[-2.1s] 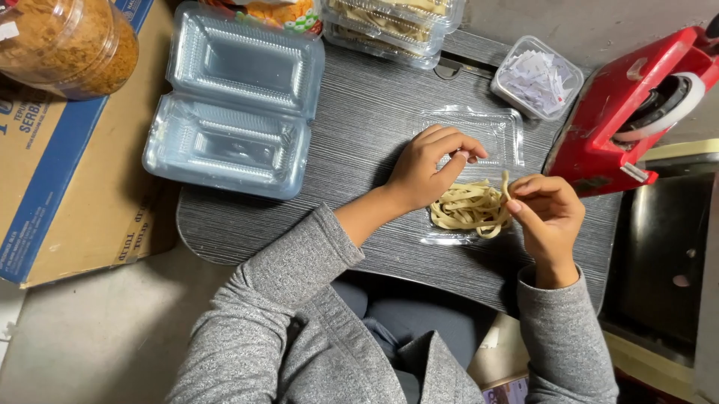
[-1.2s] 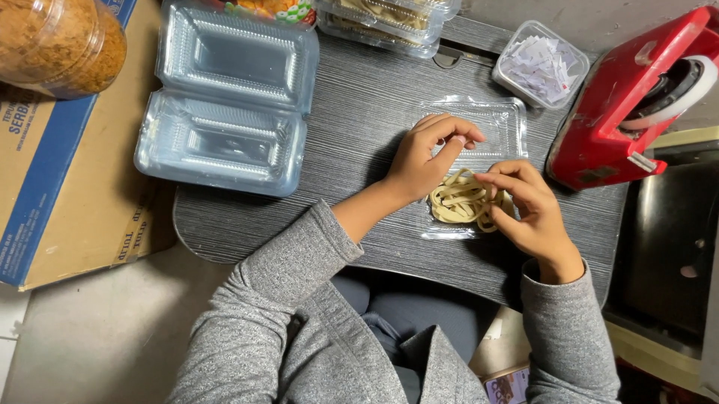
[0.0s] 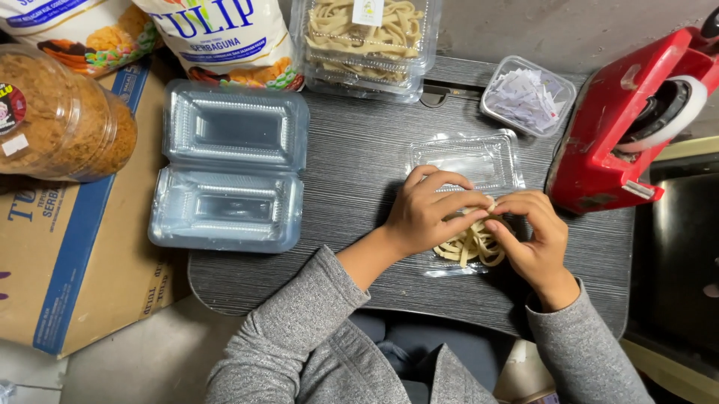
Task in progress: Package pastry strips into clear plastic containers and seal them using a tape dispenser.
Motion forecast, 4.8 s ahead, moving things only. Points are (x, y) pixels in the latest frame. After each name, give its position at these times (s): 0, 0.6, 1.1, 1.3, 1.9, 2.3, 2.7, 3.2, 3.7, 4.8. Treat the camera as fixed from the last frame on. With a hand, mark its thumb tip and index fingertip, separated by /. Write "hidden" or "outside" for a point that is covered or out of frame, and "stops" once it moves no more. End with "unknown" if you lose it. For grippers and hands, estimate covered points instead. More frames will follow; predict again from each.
clear plastic clamshell container: (465, 203) (472, 206) (471, 205) (472, 206) (470, 206) (470, 204) (470, 204) (484, 202) stops
bunch of pastry strips: (467, 238) (471, 237) (469, 236) (471, 236) (472, 237) (472, 236) (472, 237) (477, 233) stops
left hand: (484, 209)/(487, 204) (475, 198)/(479, 190) (475, 197)/(473, 184) (476, 204)/(472, 194) (470, 225)/(451, 218) (471, 228)/(443, 224) (472, 226)/(446, 223) (475, 226)/(453, 222) (479, 261)/(472, 236) (485, 277)/(466, 235)
right hand: (486, 218)/(492, 209) (490, 233)/(480, 225) (482, 232)/(486, 228) (507, 229)/(495, 226) (511, 217)/(503, 217) (510, 213)/(496, 219) (519, 214)/(502, 217) (497, 227)/(477, 223) (516, 216)/(498, 222) (509, 242)/(489, 241)

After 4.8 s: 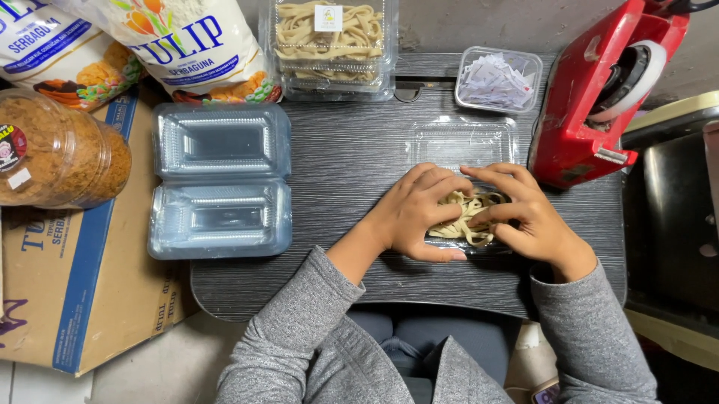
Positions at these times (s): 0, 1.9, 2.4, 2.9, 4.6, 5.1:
clear plastic clamshell container: (464, 187) (473, 195) (473, 197) (471, 198) (476, 197) (477, 199)
bunch of pastry strips: (464, 219) (474, 223) (476, 225) (478, 227) stops
left hand: (467, 259)/(446, 220) (466, 247)/(459, 216) (470, 250)/(460, 219) (471, 230)/(463, 215) (475, 245)/(470, 218) (475, 244)/(471, 218)

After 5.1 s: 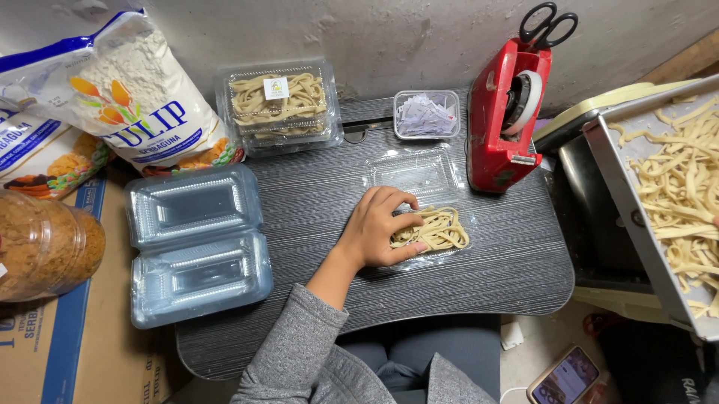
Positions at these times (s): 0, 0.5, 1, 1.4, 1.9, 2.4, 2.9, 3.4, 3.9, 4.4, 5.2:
clear plastic clamshell container: (419, 208) (417, 209) (413, 210) (412, 211) (412, 211) (412, 211) (414, 212) (415, 211) (415, 211) (413, 211) (413, 236)
bunch of pastry strips: (428, 230) (423, 233) (412, 236) (409, 233) (406, 235) (406, 237) (410, 235) (410, 234) (411, 232) (412, 239) (412, 239)
left hand: (425, 247)/(418, 226) (422, 246)/(415, 226) (412, 230)/(407, 217) (405, 224)/(404, 215) (408, 226)/(402, 224) (410, 229)/(408, 219) (399, 233)/(379, 232) (397, 239)/(396, 216) (402, 243)/(400, 215) (390, 212)/(391, 191) (363, 197)/(399, 208)

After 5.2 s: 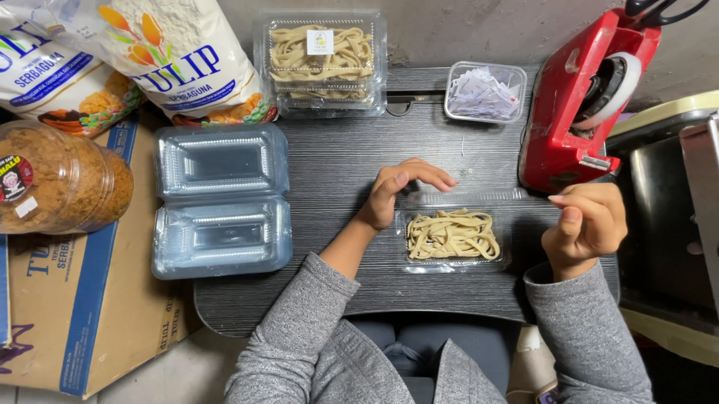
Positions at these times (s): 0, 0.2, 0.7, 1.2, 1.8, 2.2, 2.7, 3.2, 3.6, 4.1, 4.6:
clear plastic clamshell container: (456, 226) (457, 234) (459, 236) (459, 233) (460, 236) (459, 239) (460, 241) (457, 247) (461, 247) (454, 244) (449, 208)
bunch of pastry strips: (453, 236) (456, 236) (465, 236) (466, 232) (467, 235) (465, 239) (464, 242) (463, 249) (466, 251) (457, 249) (450, 209)
piece of clear tape: hidden hidden hidden (619, 138) (618, 156) (608, 169) (601, 175) (598, 178) (603, 177) (591, 178) (586, 199)
left hand: (407, 173)/(444, 191) (426, 195)/(444, 217) (449, 228)/(436, 229) (446, 226)/(433, 227) (445, 227)/(434, 227) (444, 229)/(432, 228) (444, 231)/(432, 230) (444, 234)/(429, 233) (445, 235)/(429, 233) (441, 252)/(429, 228) (432, 201)/(432, 192)
right hand: (576, 207)/(559, 200) (609, 198)/(599, 186) (642, 159)/(613, 151) (619, 149)/(612, 152) (617, 177)/(610, 182) (605, 183)/(601, 190) (598, 180)/(601, 191) (592, 180)/(595, 190) (596, 179)/(596, 189) (590, 179)/(588, 188) (579, 212)/(571, 213)

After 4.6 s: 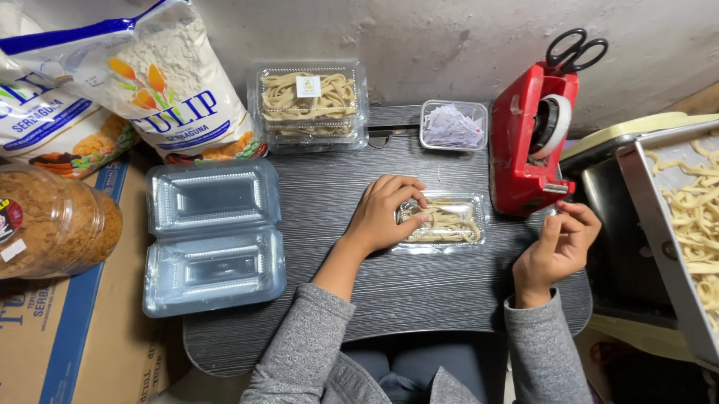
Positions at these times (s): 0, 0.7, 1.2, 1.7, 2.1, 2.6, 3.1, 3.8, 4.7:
clear plastic clamshell container: (438, 222) (424, 188) stops
bunch of pastry strips: (440, 222) (426, 189) stops
piece of clear tape: (556, 205) (432, 226) stops
right hand: (552, 216)/(545, 218) (445, 254)/(436, 225) (449, 243)/(437, 224) (454, 235)/(438, 226) (452, 234)/(436, 225) (451, 236)/(437, 228) (457, 236)/(437, 226) stops

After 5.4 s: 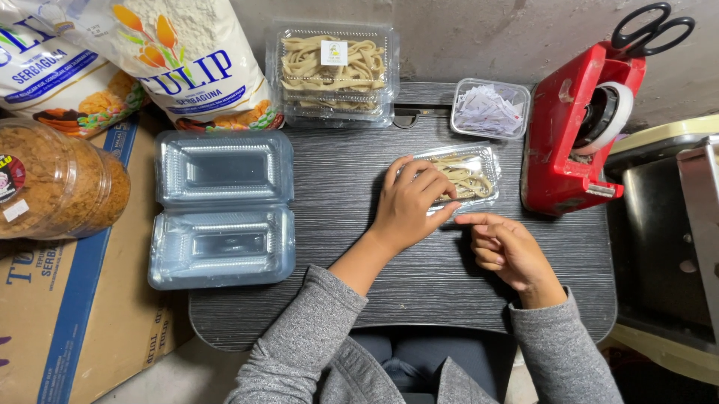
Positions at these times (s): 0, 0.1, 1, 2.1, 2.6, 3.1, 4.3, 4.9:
left hand: (455, 202)/(450, 198) (455, 202)/(449, 197) (452, 202)/(447, 198) (459, 206)/(455, 212) (460, 212)/(452, 217) (459, 216)/(465, 214) (447, 224)/(477, 202) (439, 198)/(476, 188)
right hand: (481, 231)/(460, 220) (478, 232)/(456, 221) (463, 224)/(450, 218) (469, 211)/(464, 213) (469, 211)/(465, 214) (467, 212)/(463, 221) (643, 212)/(633, 206) (655, 181)/(611, 187)

